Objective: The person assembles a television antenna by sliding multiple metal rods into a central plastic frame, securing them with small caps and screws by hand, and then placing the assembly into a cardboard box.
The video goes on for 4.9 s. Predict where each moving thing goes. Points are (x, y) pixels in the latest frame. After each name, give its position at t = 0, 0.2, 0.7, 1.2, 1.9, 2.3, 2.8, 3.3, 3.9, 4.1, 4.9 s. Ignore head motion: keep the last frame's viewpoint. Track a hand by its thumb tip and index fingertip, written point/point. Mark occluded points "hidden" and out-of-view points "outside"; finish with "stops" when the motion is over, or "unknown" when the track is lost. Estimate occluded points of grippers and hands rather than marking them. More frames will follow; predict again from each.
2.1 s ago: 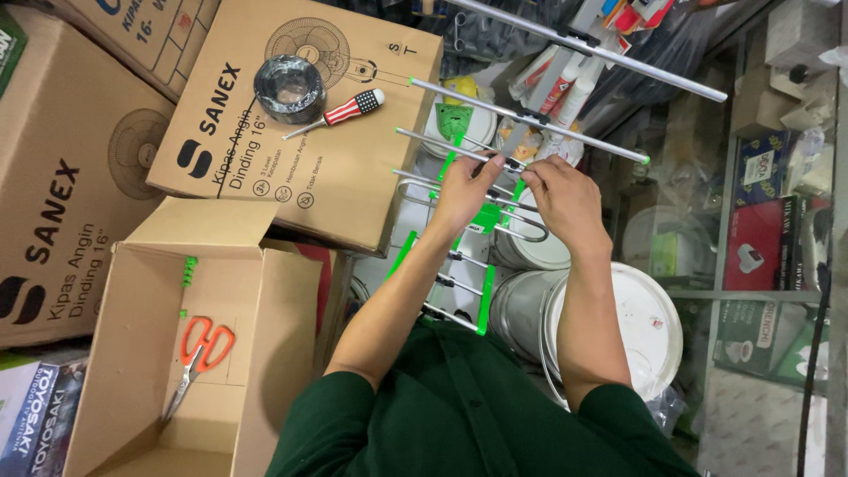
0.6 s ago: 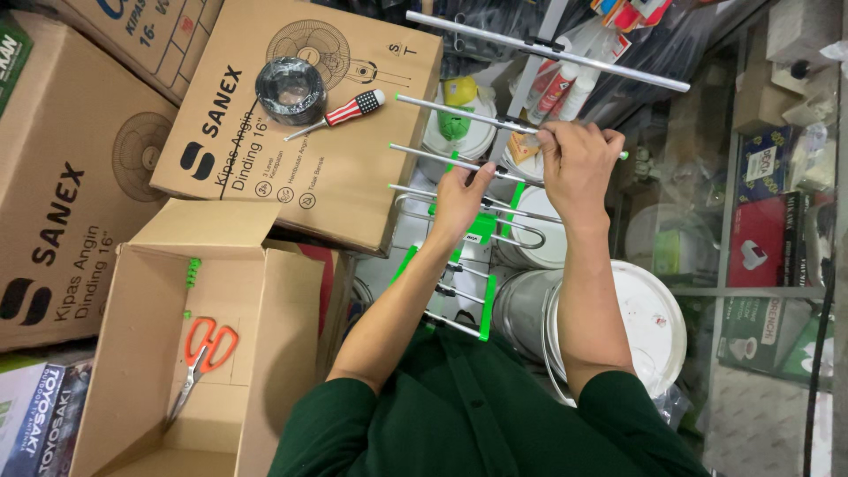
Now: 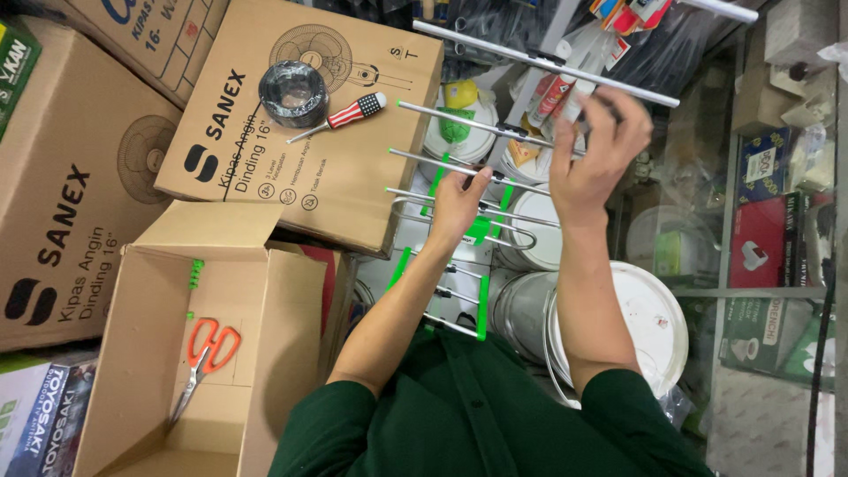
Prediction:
silver TV antenna with green fittings: (507, 135) (507, 137) (497, 133) (500, 143) (431, 165) (424, 162) (435, 187) (451, 184) (451, 200) (448, 216) (503, 184)
left hand: (488, 171)/(488, 175) (486, 174)/(485, 174) (480, 168)/(483, 165) (485, 186)/(486, 174) (348, 240)/(337, 232) (322, 200)/(239, 164) (401, 113)/(408, 102) (419, 132)/(423, 125) (432, 200)/(416, 187) (430, 222)/(415, 217) (440, 423)/(434, 376)
right hand: (557, 119)/(577, 100) (561, 100)/(590, 66) (489, 192)/(499, 160) (489, 192)/(502, 157) (436, 214)/(436, 169) (447, 219)/(444, 199) (459, 231)/(459, 212) (458, 232)/(430, 226) (467, 211)/(426, 195) (452, 205)/(439, 210) (449, 205)/(442, 208)

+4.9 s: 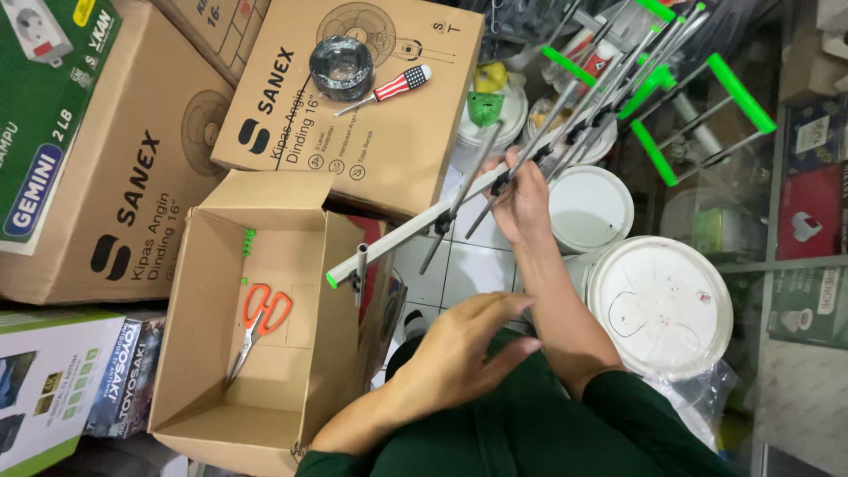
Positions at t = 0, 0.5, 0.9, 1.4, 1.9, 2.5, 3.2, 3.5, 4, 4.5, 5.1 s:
silver TV antenna with green fittings: (572, 130) (582, 139) (615, 112) (591, 80) (495, 75) (400, 90) (388, 68) (387, 55) (390, 47) stops
left hand: (527, 345)/(521, 299) (453, 282)/(430, 252) (451, 284)/(428, 258) (483, 292)/(463, 266) (461, 298)/(458, 284) (459, 294)/(446, 282) (455, 272)/(438, 260) (461, 275)/(449, 263) (459, 274)/(451, 267) (451, 268)/(443, 260) (447, 265)/(438, 258)
right hand: (514, 155)/(507, 158) (492, 181)/(493, 177) (509, 175)/(513, 172) (506, 177)/(512, 174) (459, 184)/(468, 180) (412, 183)/(424, 174) (406, 158)/(421, 149) (412, 144)/(423, 134) (408, 137)/(415, 124) (407, 123)/(419, 113) (401, 129)/(420, 120)

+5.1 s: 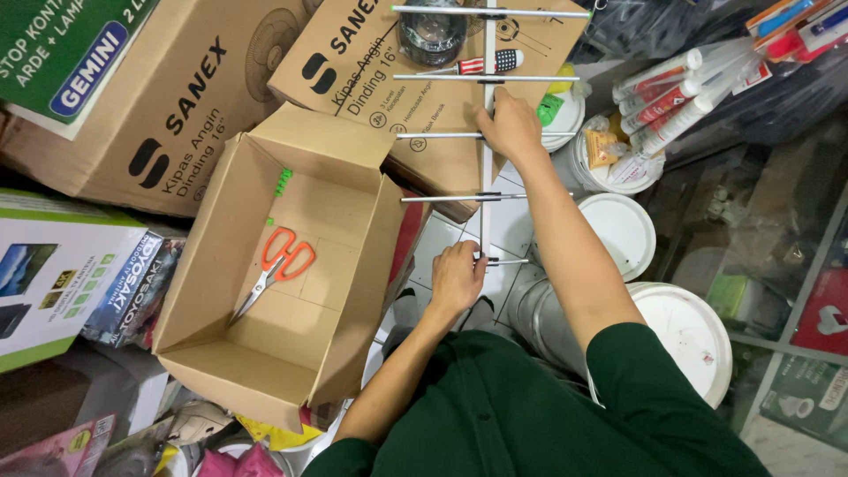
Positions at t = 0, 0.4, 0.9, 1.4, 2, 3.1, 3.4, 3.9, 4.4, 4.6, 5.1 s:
silver TV antenna with green fittings: (492, 16) (500, 25) (501, 35) (493, 30) stops
left hand: (485, 260)/(477, 250) (486, 254)/(477, 245) (487, 253)/(477, 242) (489, 248)/(480, 237) (470, 261)/(450, 233) (231, 316)/(198, 287) (233, 311)/(198, 282) (240, 309)/(205, 279) (237, 304)/(202, 277) (242, 314)/(200, 284) (250, 306)/(217, 280)
right hand: (478, 110)/(498, 106) (491, 137)/(506, 113) (496, 147)/(507, 118) (502, 150)/(515, 119) (464, 250)/(460, 229) (253, 228)/(226, 214) (243, 240)/(248, 232) (265, 235)/(268, 230) (348, 267)/(344, 255) (343, 271)/(340, 263) (335, 271)/(330, 267)

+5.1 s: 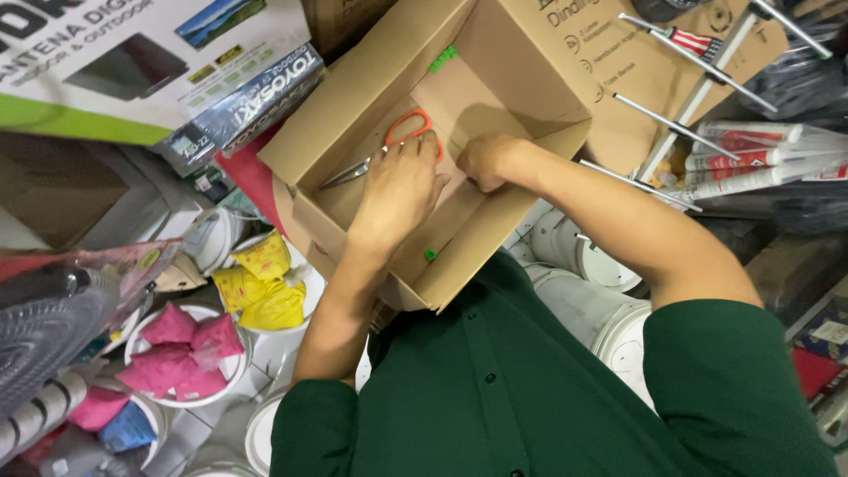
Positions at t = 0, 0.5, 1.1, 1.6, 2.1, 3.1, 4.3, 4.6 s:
silver TV antenna with green fittings: (753, 13) (753, 13) (753, 13) (751, 22) (730, 10) (750, 13) (762, 19) (769, 19)
small green end cap: hidden hidden hidden hidden hidden (837, 113) (808, 118) (804, 117)
left hand: (446, 180)/(429, 138) (461, 187)/(473, 147) (616, 203)/(644, 196) (744, 149)/(751, 133) (761, 89)/(772, 70) (757, 90)/(756, 84) (762, 97)/(761, 87) (760, 82)/(769, 73)
right hand: (487, 182)/(476, 176) (505, 202)/(501, 182) (673, 239)/(676, 222) (816, 169)/(827, 164) (830, 125)/(835, 116) (825, 120)/(835, 110) (793, 114)/(783, 107) (788, 120)/(766, 101)

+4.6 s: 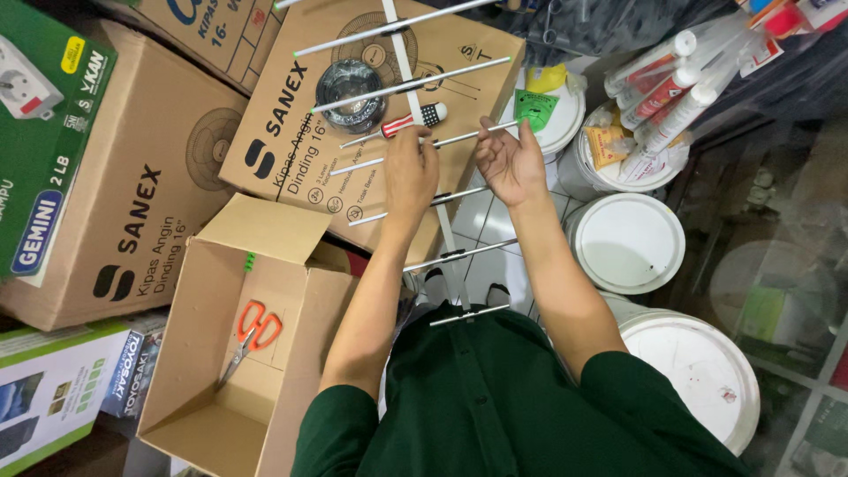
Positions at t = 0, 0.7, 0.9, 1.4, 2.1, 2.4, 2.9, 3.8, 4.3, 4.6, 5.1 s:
left hand: (426, 145)/(427, 135) (428, 172)/(427, 132) (434, 172)/(433, 147) (435, 174)/(432, 171) (327, 169)/(326, 164) stops
right hand: (526, 120)/(486, 123) (430, 182)/(433, 167) (433, 182)/(436, 168) (437, 187)/(436, 170) (433, 192)/(432, 166) stops

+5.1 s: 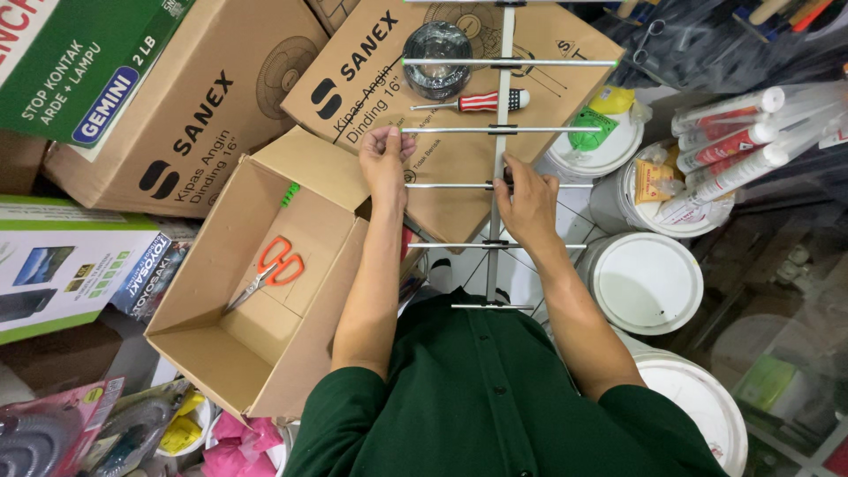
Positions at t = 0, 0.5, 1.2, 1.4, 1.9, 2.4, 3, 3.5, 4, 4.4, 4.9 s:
left hand: (393, 129)/(394, 130) (395, 131)/(396, 132) (397, 137)/(404, 126) (408, 146)/(403, 124) (415, 154)/(401, 130) (415, 153)/(395, 129) (414, 159)/(390, 133) (442, 206)/(429, 181) (391, 292)/(382, 269) (255, 371)/(242, 342) (185, 358)/(162, 337)
right hand: (496, 182)/(504, 156) (580, 138)/(617, 113) (583, 134)/(611, 107) (578, 147)/(604, 117) (571, 151)/(591, 119) (570, 150)/(606, 116) (573, 158)/(617, 121) (535, 203)/(548, 169) (443, 269)/(432, 251) (337, 306)/(322, 291) (230, 358)/(210, 345)

